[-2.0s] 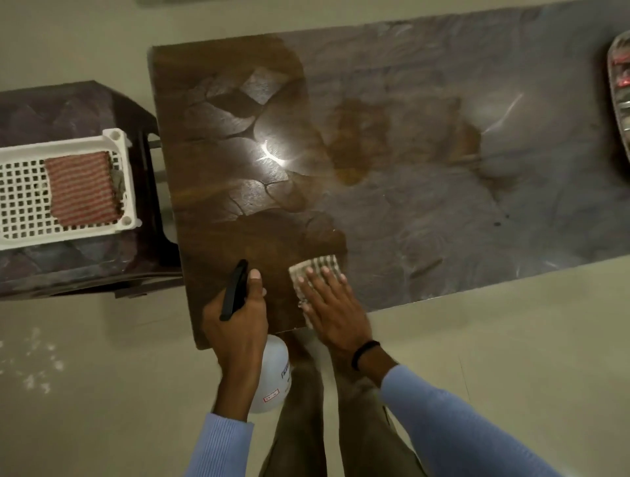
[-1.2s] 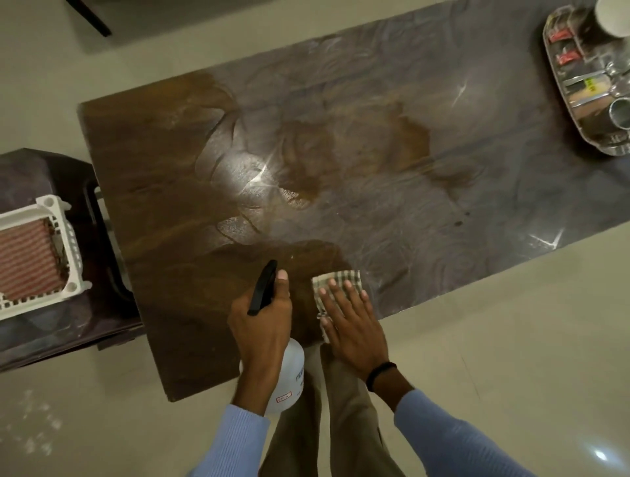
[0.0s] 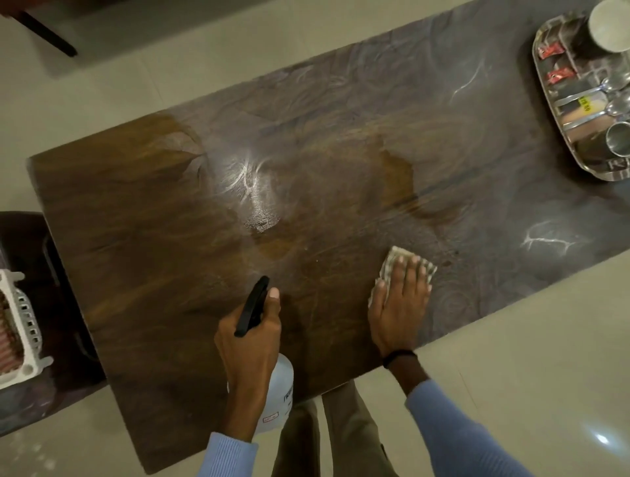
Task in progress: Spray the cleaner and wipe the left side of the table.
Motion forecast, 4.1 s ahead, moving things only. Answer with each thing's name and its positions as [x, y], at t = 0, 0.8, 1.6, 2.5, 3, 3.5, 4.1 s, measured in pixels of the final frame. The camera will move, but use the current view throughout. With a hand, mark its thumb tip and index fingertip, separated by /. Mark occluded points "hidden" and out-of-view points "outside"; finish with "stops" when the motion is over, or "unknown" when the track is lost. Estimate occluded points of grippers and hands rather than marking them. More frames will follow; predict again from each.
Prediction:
white spray bottle with black trigger: [264, 372] [250, 321] [176, 307] [163, 297] [129, 321] [156, 343] [226, 335]
folded green and white checked cloth: [404, 277] [305, 221] [291, 232] [175, 120] [210, 160] [275, 211] [363, 254]
left hand: [274, 293]/[278, 308] [248, 245]/[255, 263] [170, 234]/[184, 248] [154, 230]/[169, 243] [110, 244]/[137, 261] [137, 267]/[155, 280] [228, 255]/[233, 267]
right hand: [382, 283]/[400, 262] [283, 239]/[290, 206] [281, 256]/[277, 226] [158, 141]/[158, 106] [192, 188]/[192, 156] [251, 228]/[261, 195] [336, 265]/[355, 238]

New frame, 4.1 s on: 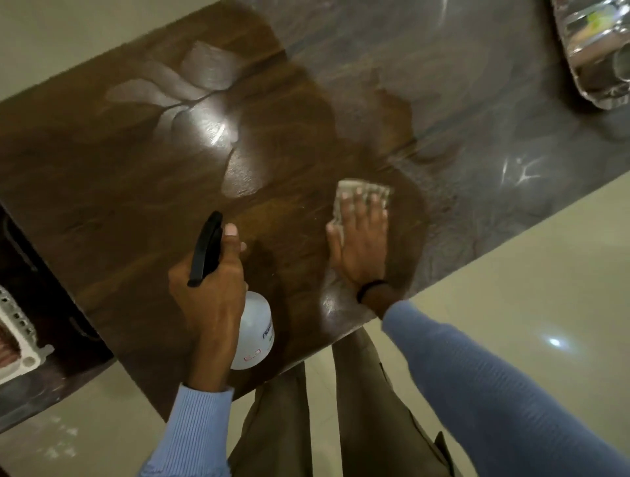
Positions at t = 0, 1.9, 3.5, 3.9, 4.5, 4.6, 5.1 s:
white spray bottle with black trigger: [236, 307] [371, 209] [306, 167] [297, 158] [328, 150] [335, 148] [394, 108]
folded green and white checked cloth: [361, 208] [364, 129] hidden [379, 29] [419, 84] [437, 40] [437, 18]
left hand: [225, 225]/[230, 236] [350, 125]/[350, 154] [283, 87]/[284, 111] [274, 73]/[288, 105] [314, 70]/[323, 95] [320, 69]/[328, 91] [383, 24]/[383, 67]
right hand: [335, 222]/[352, 191] [352, 157]/[346, 118] unknown

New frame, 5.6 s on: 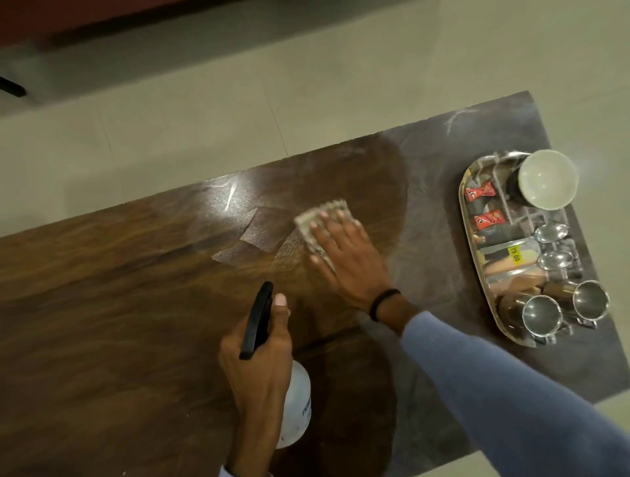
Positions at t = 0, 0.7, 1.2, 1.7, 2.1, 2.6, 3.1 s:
white spray bottle with black trigger: [280, 381] [309, 409] [341, 441] outside outside outside outside
folded green and white checked cloth: [328, 230] hidden hidden [432, 413] [382, 403] [448, 371] [484, 400]
left hand: [281, 299]/[290, 312] [309, 320]/[309, 323] [351, 352]/[337, 347] [371, 400]/[353, 388] [371, 442]/[363, 442] outside [434, 453]/[424, 476]

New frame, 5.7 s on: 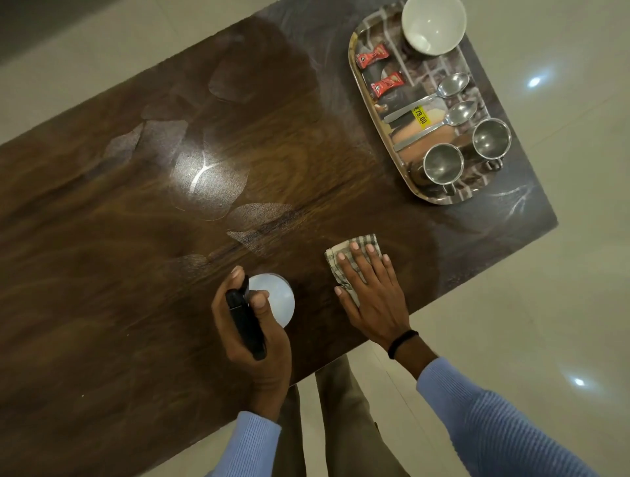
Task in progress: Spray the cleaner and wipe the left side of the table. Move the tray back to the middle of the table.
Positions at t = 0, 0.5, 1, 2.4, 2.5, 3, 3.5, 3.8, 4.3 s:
patterned serving tray with dishes: [428, 106] [428, 106] [428, 106] [359, 116] [332, 121] [125, 193] [113, 249] [130, 250] [141, 253]
left hand: [257, 286]/[240, 277] [239, 330]/[199, 298] [287, 66]/[290, 72] [256, 54]/[259, 56] [212, 71]/[218, 73] outside/[8, 236] [16, 317]/[28, 308] [37, 319]/[47, 311] [52, 318]/[59, 310]
right hand: [341, 287]/[347, 251] [361, 268]/[367, 243] [488, 193]/[482, 195] [449, 158]/[437, 158] [428, 155]/[423, 149] [239, 151]/[228, 144] [201, 190]/[196, 184] [214, 193]/[209, 184] [222, 197]/[213, 191]

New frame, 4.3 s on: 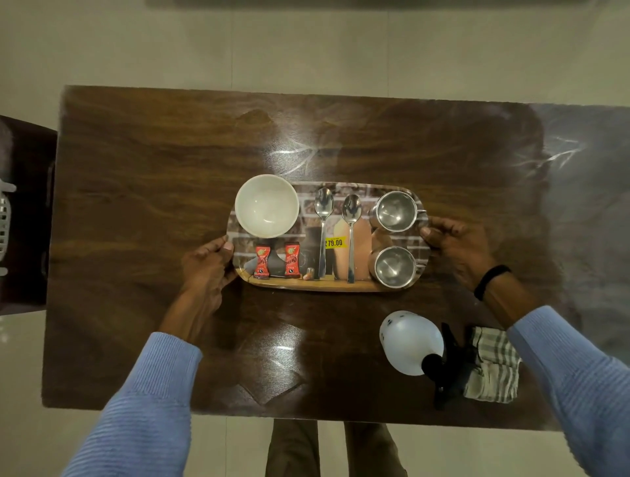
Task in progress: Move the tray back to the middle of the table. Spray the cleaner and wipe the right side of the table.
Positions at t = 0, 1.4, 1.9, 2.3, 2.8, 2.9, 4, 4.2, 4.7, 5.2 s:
white spray bottle with black trigger: [421, 351] [421, 351] [421, 351] [421, 351] [421, 351] [428, 354] [506, 385] [509, 387] [497, 380] [509, 373]
folded green and white checked cloth: [493, 365] [493, 365] [493, 365] [493, 365] [497, 362] [495, 360] [571, 399] [619, 412] [582, 375] [605, 365]
left hand: [230, 244]/[231, 238] [232, 243]/[229, 235] [232, 246]/[228, 238] [323, 334]/[314, 282] [478, 392]/[460, 325] [482, 374]/[456, 327] [611, 381]/[572, 379] [617, 380]/[582, 372] [590, 357]/[571, 360] [608, 348]/[586, 354]
right hand: [422, 232]/[417, 222] [418, 232]/[418, 227] [423, 229]/[421, 226] [510, 296]/[501, 292] [468, 347]/[499, 330] [470, 348]/[495, 330] [572, 395]/[587, 386] [620, 402]/outside [570, 377]/[595, 357] [596, 365]/[619, 346]

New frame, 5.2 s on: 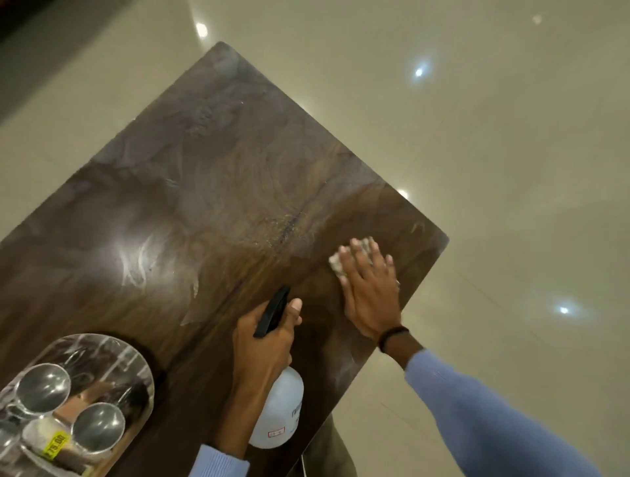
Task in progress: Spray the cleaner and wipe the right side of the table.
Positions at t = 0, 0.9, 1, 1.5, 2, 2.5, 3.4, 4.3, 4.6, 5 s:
white spray bottle with black trigger: [275, 384] [285, 316] [287, 306] [269, 282] [264, 297] [255, 308] [247, 285] [216, 294] [216, 313] [195, 325]
folded green and white checked cloth: [358, 265] [381, 185] [378, 182] [377, 183] [351, 166] [329, 182] [235, 148] [233, 58] [195, 146] [157, 106]
left hand: [296, 300]/[297, 314] [288, 234]/[290, 265] [288, 221]/[287, 245] [264, 204]/[266, 228] [249, 224]/[255, 246] [235, 229]/[243, 252] [220, 199]/[232, 224] [180, 214]/[196, 234] [173, 235]/[196, 255] [146, 251]/[165, 269]
right hand: [347, 277]/[347, 249] [361, 185]/[371, 166] [358, 183]/[369, 163] [359, 185]/[371, 164] [328, 166]/[343, 145] [315, 194]/[311, 167] [226, 176]/[210, 149] [211, 60]/[222, 41] [190, 179]/[173, 150] [132, 123]/[135, 96]

